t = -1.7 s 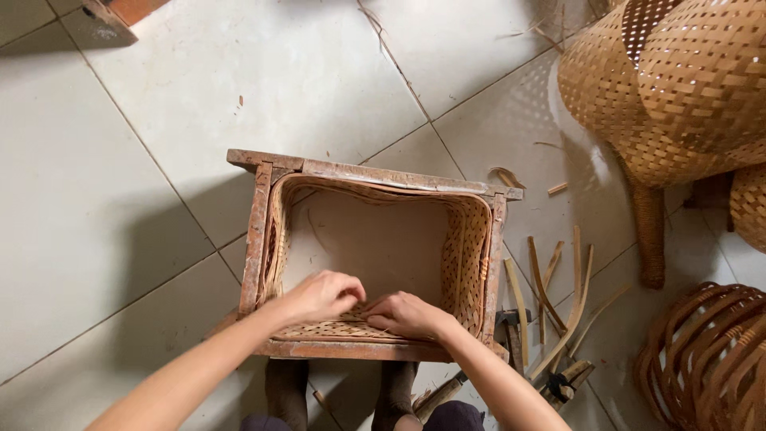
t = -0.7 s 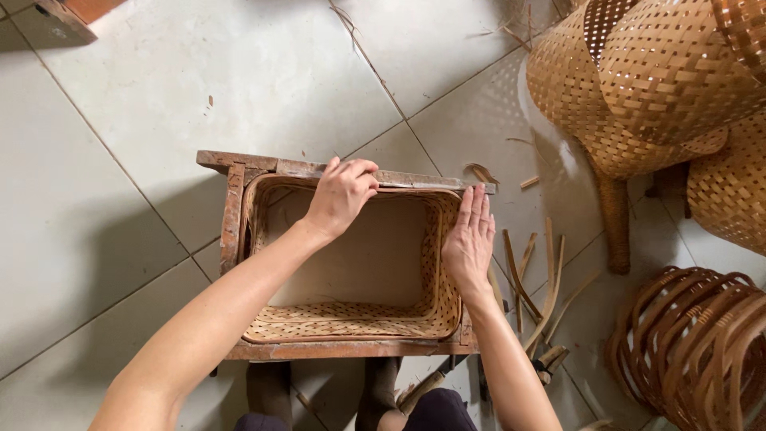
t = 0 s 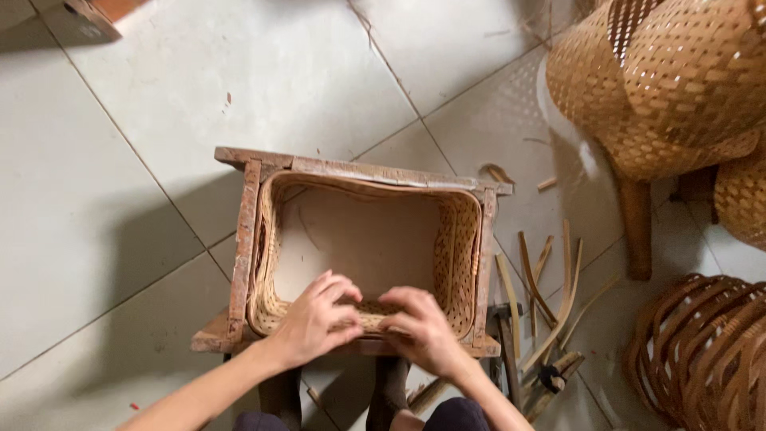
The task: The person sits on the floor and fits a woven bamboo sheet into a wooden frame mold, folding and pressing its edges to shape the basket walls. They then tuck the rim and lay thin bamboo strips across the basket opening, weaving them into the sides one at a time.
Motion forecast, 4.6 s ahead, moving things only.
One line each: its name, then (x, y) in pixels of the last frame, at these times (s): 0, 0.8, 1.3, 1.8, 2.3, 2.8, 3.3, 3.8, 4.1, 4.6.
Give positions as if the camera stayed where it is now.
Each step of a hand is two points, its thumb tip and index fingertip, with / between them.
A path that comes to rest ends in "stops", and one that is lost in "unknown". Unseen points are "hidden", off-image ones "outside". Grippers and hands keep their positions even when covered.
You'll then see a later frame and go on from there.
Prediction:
rectangular woven bamboo basket: (365, 256) (365, 256) (366, 251) (368, 256) (348, 253) (364, 266) (376, 251) stops
thin bamboo strip hoop: hidden hidden hidden hidden outside outside (752, 420) (458, 276) (426, 257) (400, 248)
left hand: (361, 325)/(355, 316) (356, 336)/(354, 329) (359, 329)/(359, 320) (346, 355)/(358, 316) (317, 345)/(331, 321) (315, 337)/(329, 311) (464, 381)/(494, 340) (304, 189)/(310, 153) (302, 295)/(308, 274) (299, 302)/(295, 292)
right hand: (395, 323)/(391, 309) (371, 339)/(373, 327) (374, 328)/(377, 322) (379, 345)/(375, 328) (491, 406)/(498, 396) outside (674, 384)/(676, 378) (436, 344)/(405, 317) (389, 317)/(365, 292) (378, 318)/(349, 297)

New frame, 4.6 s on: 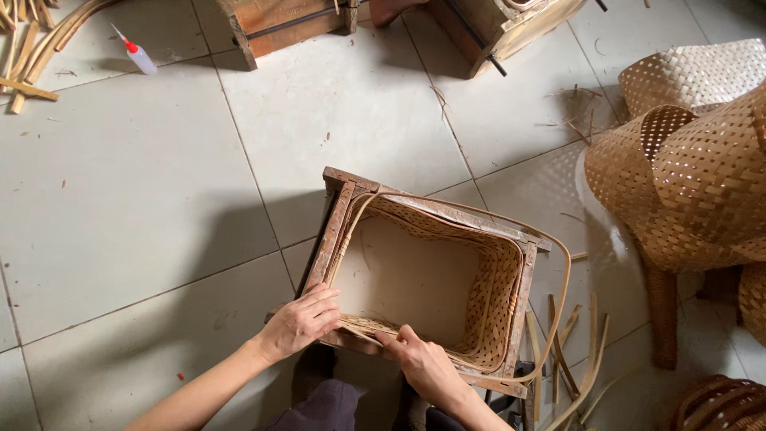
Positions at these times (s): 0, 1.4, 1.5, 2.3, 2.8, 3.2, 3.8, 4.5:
wooden frame mold: (416, 284) (416, 284) (416, 284) (416, 284) (415, 282) (416, 283) (415, 282) (404, 299)
rectangular woven bamboo basket: (421, 284) (421, 284) (421, 284) (421, 284) (419, 281) (420, 281) (420, 282) (408, 301)
thin bamboo strip hoop: (445, 287) (432, 279) (431, 279) (424, 272) (422, 275) (423, 277) (426, 276) (412, 294)
left hand: (338, 324)/(337, 314) (325, 360)/(327, 326) (325, 361)/(327, 327) (322, 361)/(323, 326) (322, 359)/(323, 322) (325, 361)/(323, 323) (343, 344)/(345, 315) (332, 369)/(330, 335)
right hand: (404, 357)/(381, 330) (528, 274)/(542, 266) (533, 273)/(544, 272) (514, 268)/(527, 267) (486, 388)/(481, 351) (483, 393)/(482, 367) (489, 376)/(491, 350) (472, 396)/(481, 378)

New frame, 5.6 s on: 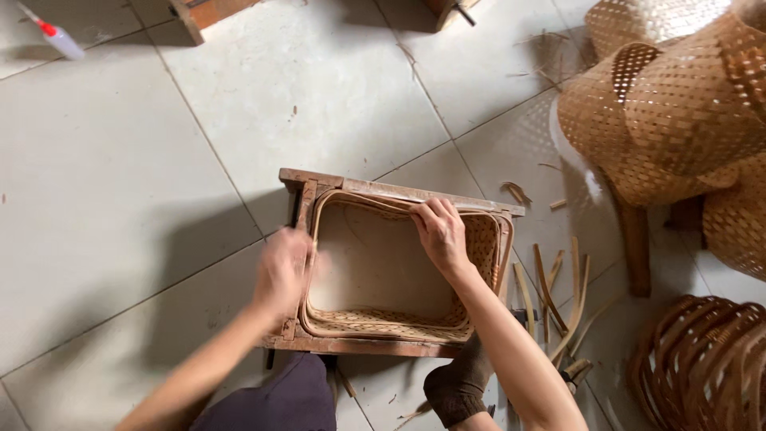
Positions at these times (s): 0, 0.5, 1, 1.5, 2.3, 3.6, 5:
thin bamboo strip hoop: (403, 266) (403, 270) (402, 277) (402, 276) (395, 282) (402, 273) (402, 267)
left hand: (324, 268)/(306, 255) (320, 224)/(294, 218) (411, 230)/(434, 206) (417, 235)/(435, 213) (420, 239)/(419, 243) (426, 235)/(418, 228) (432, 230)/(414, 193)
right hand: (413, 212)/(415, 208) (410, 232)/(411, 229) (415, 226)/(413, 212) (497, 288)/(515, 283) (496, 294)/(504, 284) (532, 361)/(520, 331) (366, 328)/(374, 322)

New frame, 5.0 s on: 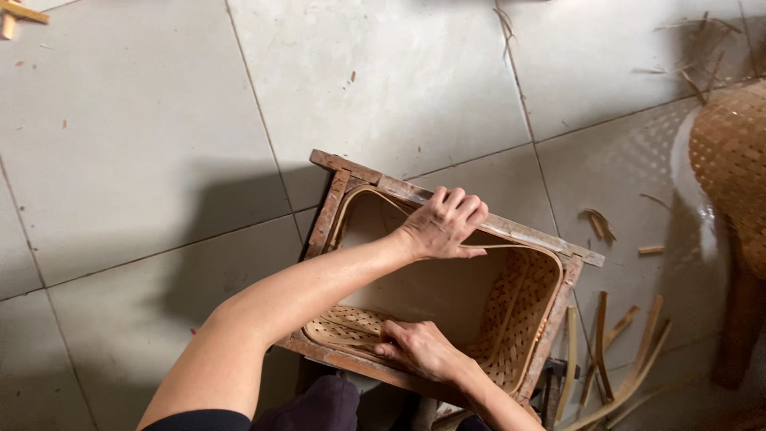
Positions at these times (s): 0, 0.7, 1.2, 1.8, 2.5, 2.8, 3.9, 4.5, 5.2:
wooden frame mold: (433, 287) (433, 287) (433, 287) (433, 287) (433, 287) (433, 287) (407, 206) (407, 231) (420, 242)
rectangular woven bamboo basket: (436, 290) (436, 290) (436, 290) (436, 290) (436, 290) (436, 290) (407, 205) (407, 225) (414, 235)
thin bamboo strip hoop: (436, 290) (429, 292) (412, 294) (431, 286) (437, 283) (440, 282) (402, 199) (405, 221) (423, 241)
left hand: (484, 254)/(472, 205) (482, 247)/(472, 208) (420, 374)/(420, 365) (421, 379)/(429, 350) (409, 352)/(440, 343) (409, 355)/(437, 344) (399, 327)/(422, 294) (398, 358)/(431, 332) (447, 362)/(466, 327)
right hand: (379, 347)/(390, 340) (381, 351)/(391, 337) (503, 407)/(502, 407) (486, 374)/(493, 368) (338, 241)/(343, 244) (340, 243)/(345, 244) (561, 400)/(564, 410) (563, 406)/(579, 401) (500, 407)/(511, 404)

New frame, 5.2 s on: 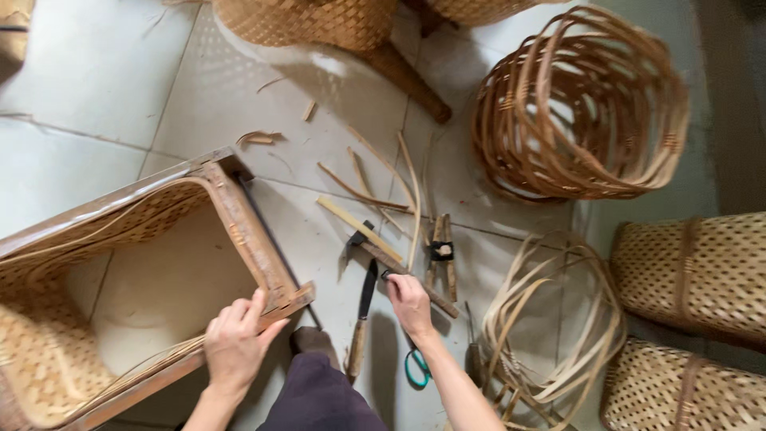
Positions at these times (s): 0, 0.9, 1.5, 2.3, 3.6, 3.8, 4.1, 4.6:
wooden frame mold: (126, 299) (154, 286) (154, 286) (154, 286) (154, 286) (162, 266) (169, 256) (179, 231)
rectangular woven bamboo basket: (126, 299) (163, 283) (163, 283) (163, 283) (163, 283) (172, 262) (179, 252) (187, 226)
thin bamboo strip hoop: (126, 297) (159, 284) (161, 283) (161, 284) (165, 279) (180, 262) (192, 249) (193, 220)
wooden-handled knife: (361, 321) (306, 301) (315, 295) (320, 270) (294, 256) (298, 239) (282, 226) (370, 236)
left hand: (285, 322)/(261, 290) (271, 217)/(257, 200) (274, 216)/(261, 201) (269, 221)/(259, 203) (258, 183)/(239, 177) (262, 174)/(252, 169) (257, 163)/(246, 163) (307, 238)/(309, 237)
right hand: (387, 284)/(389, 275) (292, 255)/(301, 243) (296, 252)/(309, 249) (292, 251)/(302, 258) (280, 213)/(292, 212) (279, 200)/(284, 204) (272, 188)/(281, 197) (375, 212)/(377, 208)

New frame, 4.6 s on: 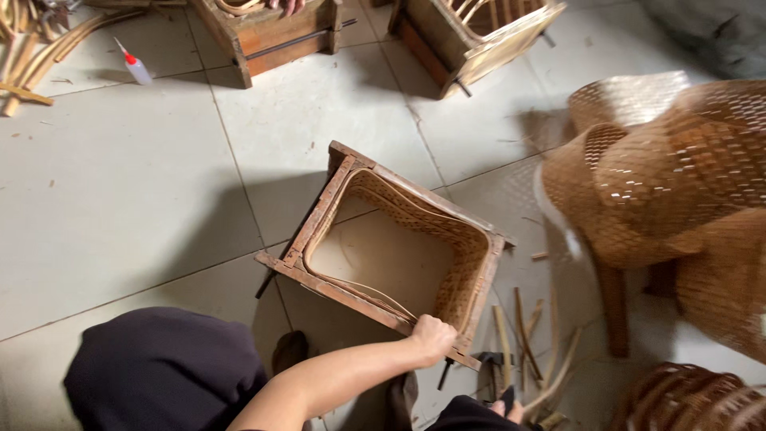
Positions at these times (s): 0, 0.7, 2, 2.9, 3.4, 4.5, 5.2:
wooden frame mold: (393, 254) (382, 282) (363, 308) stops
rectangular woven bamboo basket: (395, 254) (385, 282) (367, 312) stops
thin bamboo strip hoop: (395, 251) (390, 277) (367, 311) (364, 308) (364, 307) (365, 312) (371, 311)
wooden-handled knife: (507, 405) (613, 326) (393, 211) (386, 214) (367, 193) (375, 226) (475, 192)
left hand: (444, 341)/(443, 341) (391, 382)/(388, 382) (321, 266)/(328, 243) (314, 272)/(324, 249) (303, 267)/(306, 257) (301, 262)/(301, 251) (305, 262)/(313, 247)
right hand: (510, 385)/(510, 383) (596, 319)/(598, 310) (348, 237)/(349, 231) (345, 243)/(347, 238) (332, 243)/(343, 238) (331, 257)/(330, 250) (415, 184)/(414, 178)

